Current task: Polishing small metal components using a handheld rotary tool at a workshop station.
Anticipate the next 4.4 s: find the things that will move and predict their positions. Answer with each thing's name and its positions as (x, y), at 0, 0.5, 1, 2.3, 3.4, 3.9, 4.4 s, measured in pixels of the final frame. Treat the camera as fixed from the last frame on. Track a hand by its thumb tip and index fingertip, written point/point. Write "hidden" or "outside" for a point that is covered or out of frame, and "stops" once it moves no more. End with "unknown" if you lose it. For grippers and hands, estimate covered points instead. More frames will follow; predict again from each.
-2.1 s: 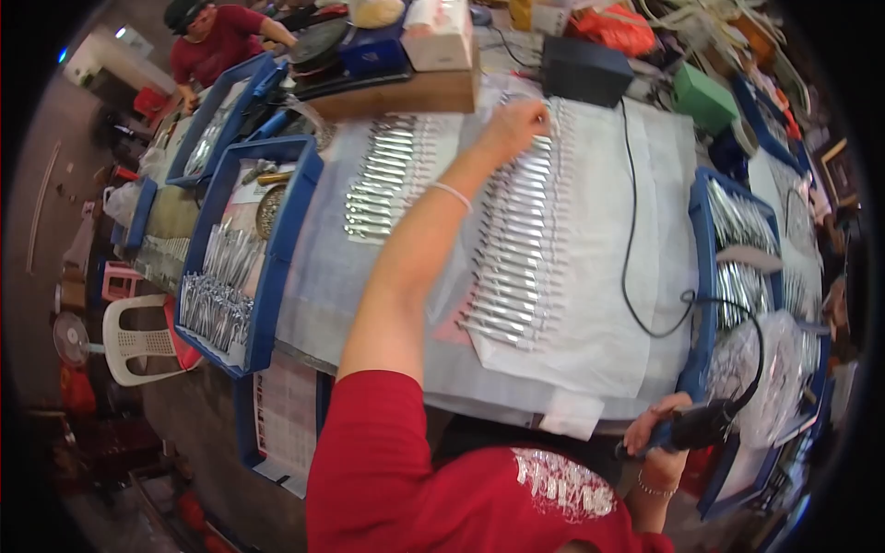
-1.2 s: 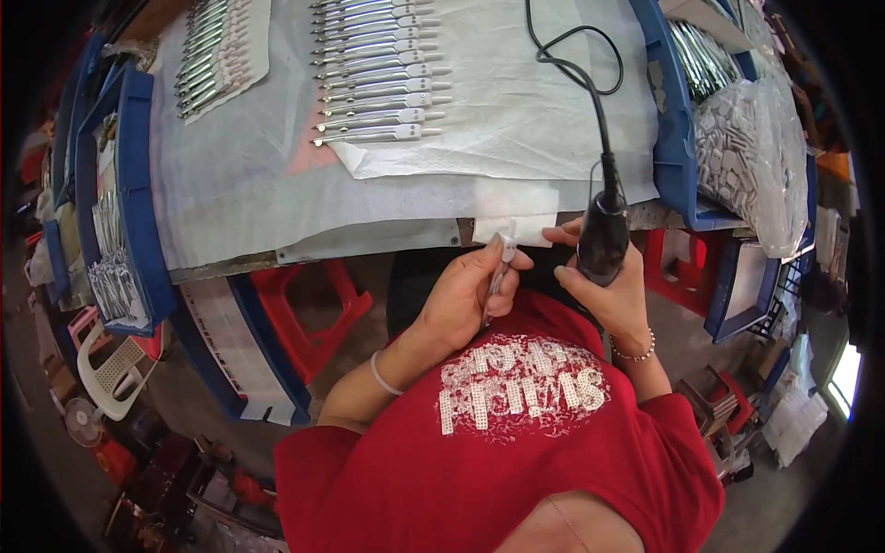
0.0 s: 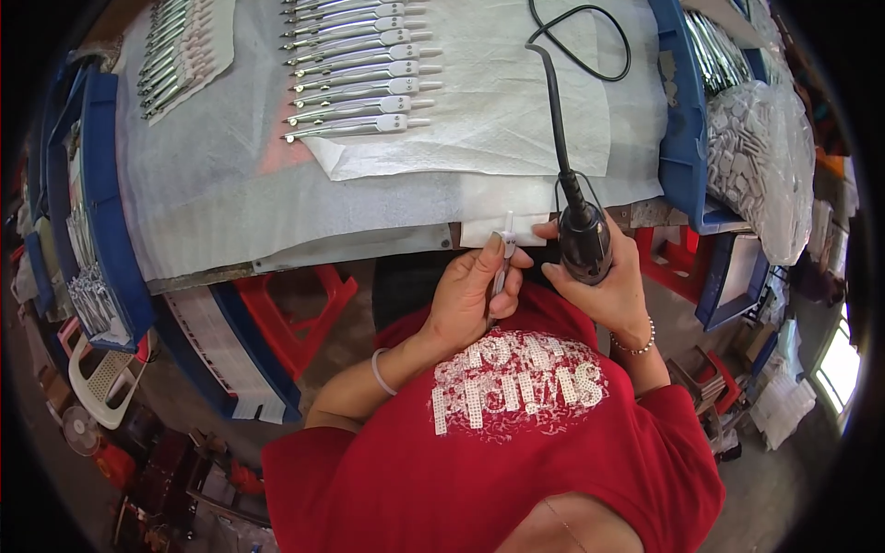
black and blue corded rotary tool: (584, 245) (566, 225) (656, 353) (581, 364) (599, 371) (584, 356) (591, 355)
left hand: (491, 237)/(524, 264) (490, 242)/(522, 267) (517, 261)/(534, 265) stops
right hand: (552, 268)/(564, 224) (525, 257)/(533, 203) (619, 423)/(684, 331) (525, 403)/(573, 369) (543, 412)/(602, 365) (532, 399)/(573, 357) (541, 398)/(581, 354)

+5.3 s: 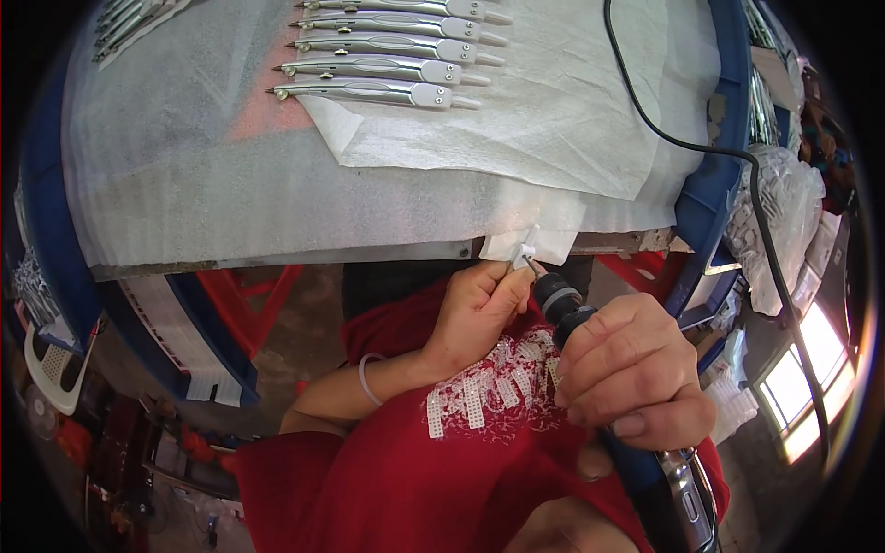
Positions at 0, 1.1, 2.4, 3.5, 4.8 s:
black and blue corded rotary tool: (635, 430) (642, 434) (720, 386) (693, 435) (730, 347)
right hand: (581, 461)/(626, 427) (588, 463)/(654, 421) (660, 389)/(722, 320) (646, 450)/(694, 369) (664, 346)/(717, 286)

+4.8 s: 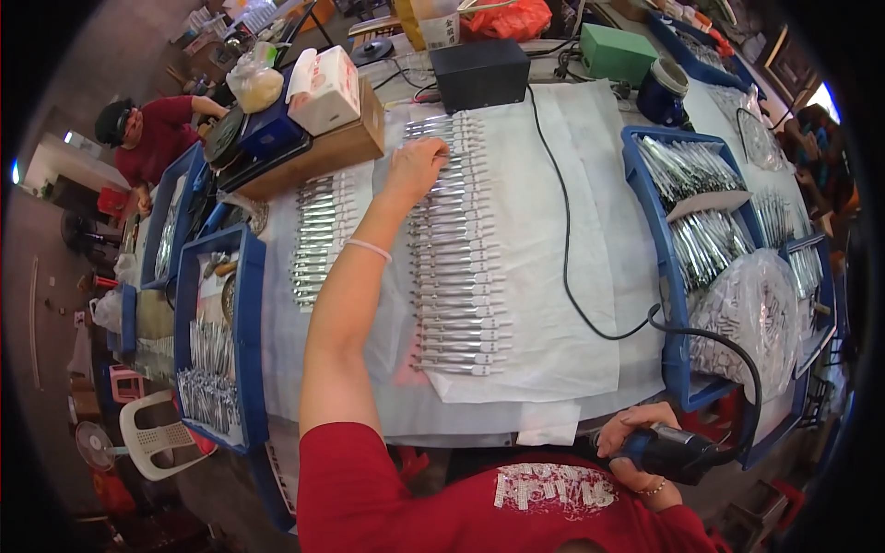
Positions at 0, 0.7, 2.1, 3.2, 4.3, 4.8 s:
black and blue corded rotary tool: (664, 449) (656, 457) (647, 529) (663, 449) (644, 504) (618, 470)
silver drawing compass with white cap: hidden hidden hidden (449, 154) (534, 457) (542, 464)
left hand: (448, 158)/(447, 151) (275, 74)/(295, 52) (258, 179)/(277, 151) (460, 165)/(461, 151) (531, 458)/(540, 449) (540, 442)/(563, 458)
right hand: (606, 462)/(632, 419) (599, 475)/(621, 425) (587, 533)/(615, 501) (610, 462)/(633, 418) (585, 511)/(608, 474) (573, 480)/(588, 445)

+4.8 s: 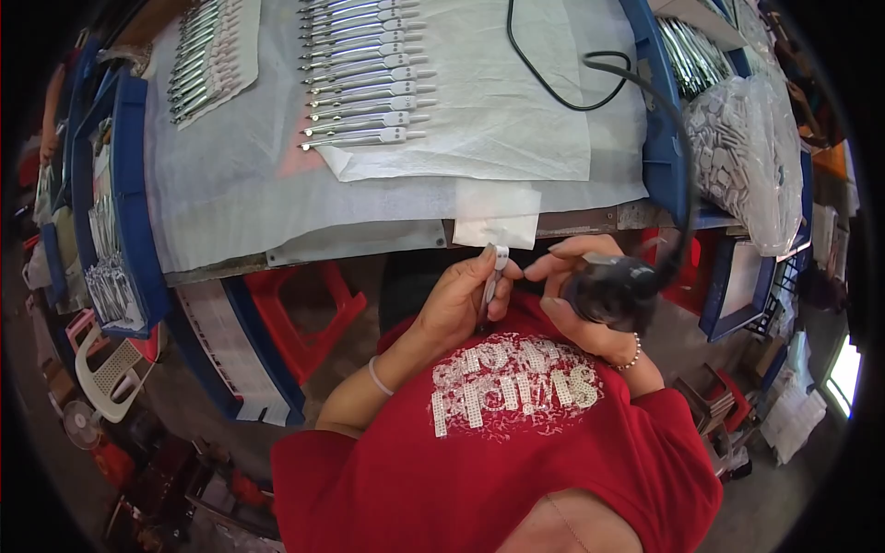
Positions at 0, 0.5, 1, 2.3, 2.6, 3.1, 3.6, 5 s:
black and blue corded rotary tool: (606, 292) (550, 259) (634, 293) (534, 327) (521, 321) (550, 337) (547, 326) (529, 332)
silver drawing compass with white cap: (491, 282) (490, 263) (496, 262) stops
left hand: (485, 248)/(519, 274) (477, 243)/(510, 263) (500, 256)/(520, 262) (508, 264)/(524, 269) stops
right hand: (540, 303)/(557, 249) (511, 284)/(521, 240) (564, 323)/(595, 237) (509, 341)/(519, 320) (495, 338)/(511, 309) (515, 390)/(546, 311) (502, 381)/(540, 307) (489, 373)/(516, 324)

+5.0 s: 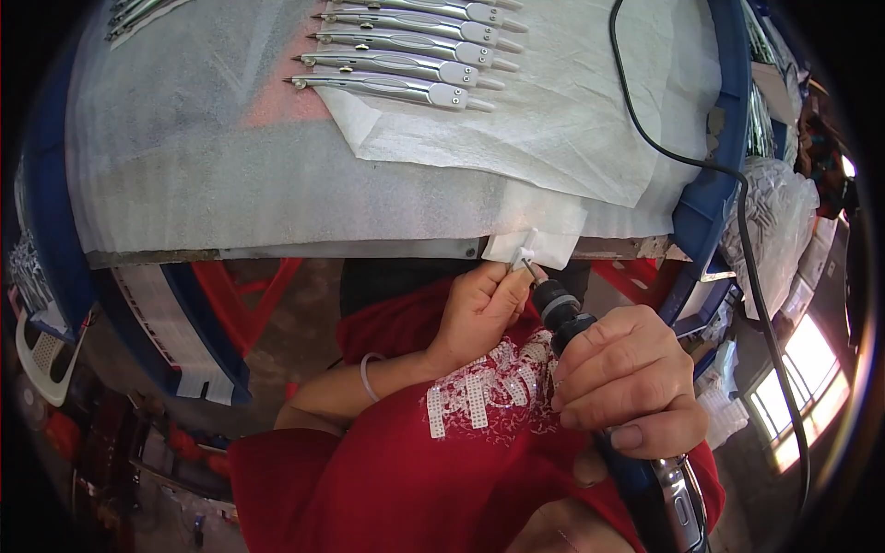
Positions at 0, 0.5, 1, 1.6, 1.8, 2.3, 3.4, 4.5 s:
black and blue corded rotary tool: (628, 440) (640, 444) (643, 436) (704, 382) (668, 239) (734, 309) (679, 286) (685, 297)
silver drawing compass with white cap: (513, 272) (514, 271) (515, 271) (508, 286) (513, 311) (258, 26) hidden hidden
left hand: (523, 273)/(538, 281) (522, 271)/(540, 280) (524, 270)/(539, 282) (511, 257)/(539, 286) (506, 264)/(538, 316) (231, 48)/outside unknown
right hand: (574, 468)/(620, 434) (579, 472)/(641, 431) (578, 465)/(637, 422) (629, 389)/(685, 305) (590, 294)/(587, 226) (680, 343)/(681, 253) (600, 323)/(630, 240) (624, 326)/(648, 252)

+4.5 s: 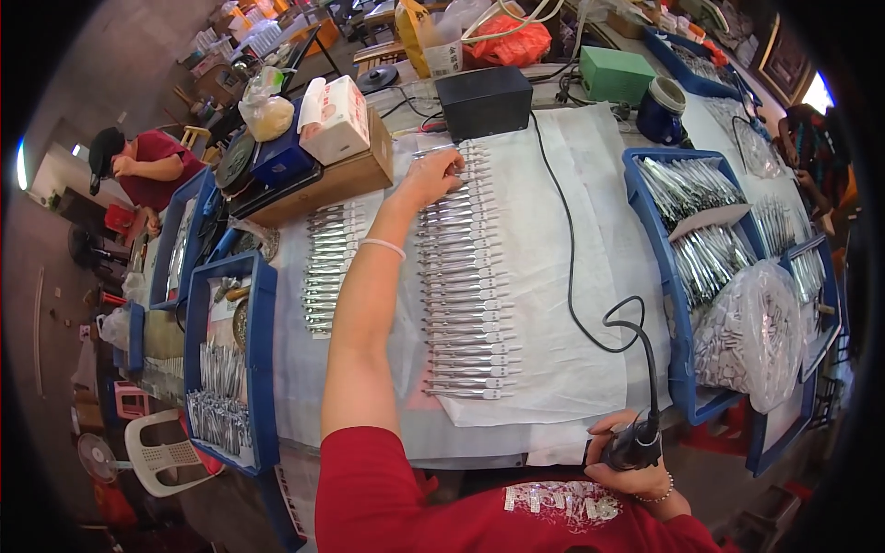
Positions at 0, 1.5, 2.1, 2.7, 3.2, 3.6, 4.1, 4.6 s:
black and blue corded rotary tool: (632, 447) (651, 483) (605, 448) (600, 456) (596, 457) (626, 484) (581, 519) (571, 521)
silver drawing compass with white cap: (451, 170) (545, 486) (551, 474) stops
left hand: (457, 183)/(458, 171) (543, 477)/(562, 486) (542, 456)/(565, 468) (542, 455)/(565, 468) (548, 460)/(565, 472) (561, 467)/(574, 470) stops
right hand: (587, 475)/(595, 434) (593, 503)/(607, 465) (573, 471)/(579, 441) (570, 476)/(577, 449) (568, 478)/(573, 453) (590, 500)/(609, 455) (558, 545)/(578, 515) (547, 538)/(563, 518)

